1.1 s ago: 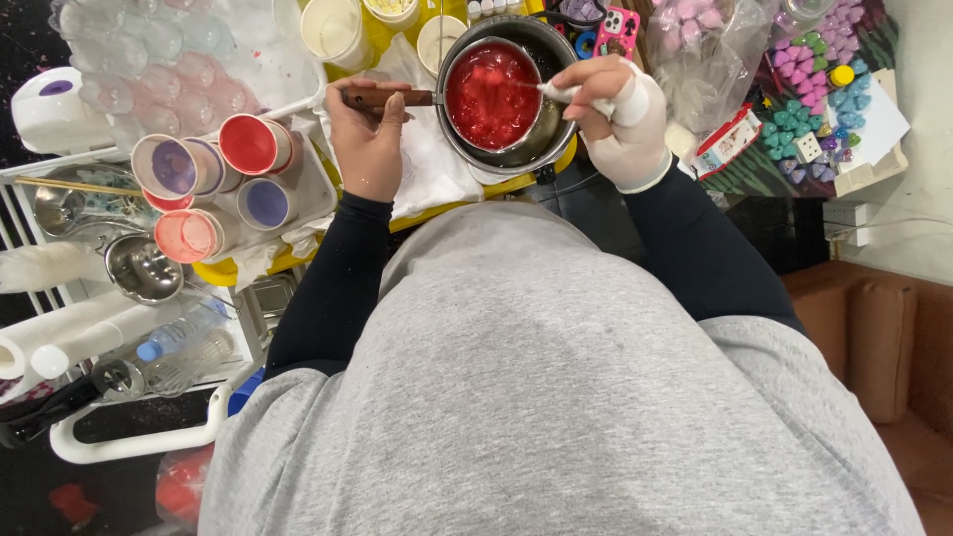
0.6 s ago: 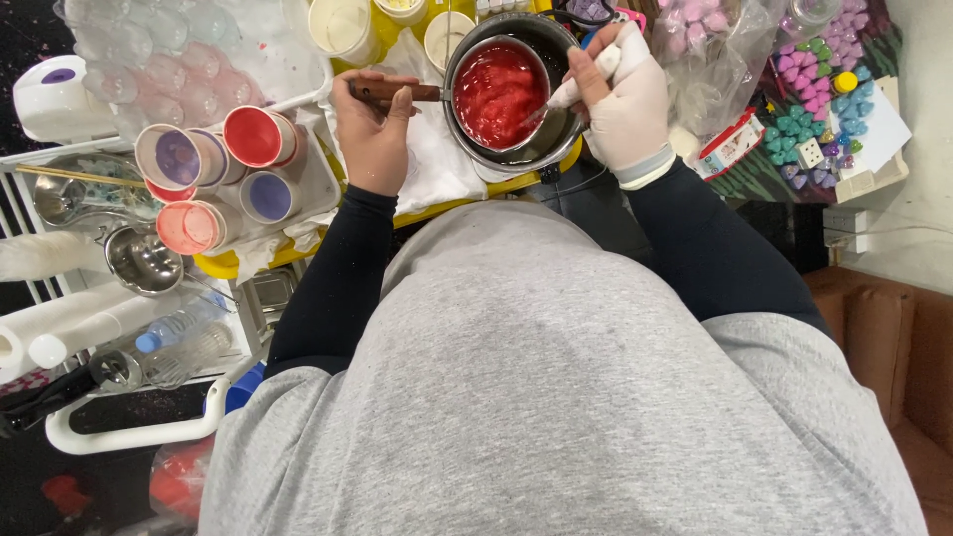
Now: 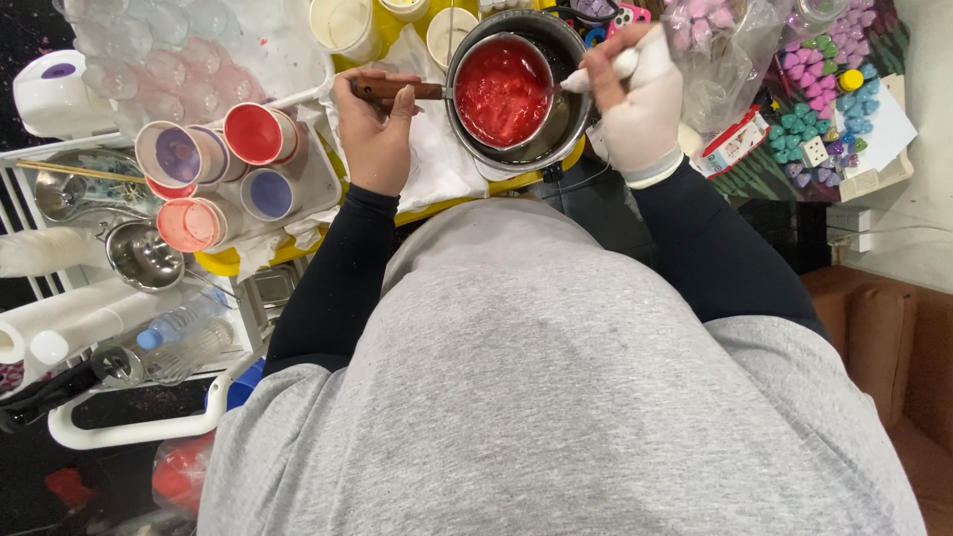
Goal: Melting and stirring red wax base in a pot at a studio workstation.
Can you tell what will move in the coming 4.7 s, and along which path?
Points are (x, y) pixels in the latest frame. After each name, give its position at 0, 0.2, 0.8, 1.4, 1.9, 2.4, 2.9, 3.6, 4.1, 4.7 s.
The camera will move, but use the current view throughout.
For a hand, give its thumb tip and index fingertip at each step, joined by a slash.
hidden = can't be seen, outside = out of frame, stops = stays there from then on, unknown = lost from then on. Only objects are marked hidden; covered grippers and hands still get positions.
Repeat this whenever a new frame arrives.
white-handled metal stirring spoon: (578, 80) (573, 89) (576, 89) (569, 84) (578, 62) (576, 61) (573, 71) (569, 84) (569, 70) (564, 77)
right hand: (584, 64)/(596, 56) (600, 44)/(611, 42) (585, 68)/(606, 64) (583, 71)/(603, 67) (605, 46)/(621, 45) (602, 46)/(617, 46) (595, 50)/(611, 55) (585, 55)/(605, 59) stops

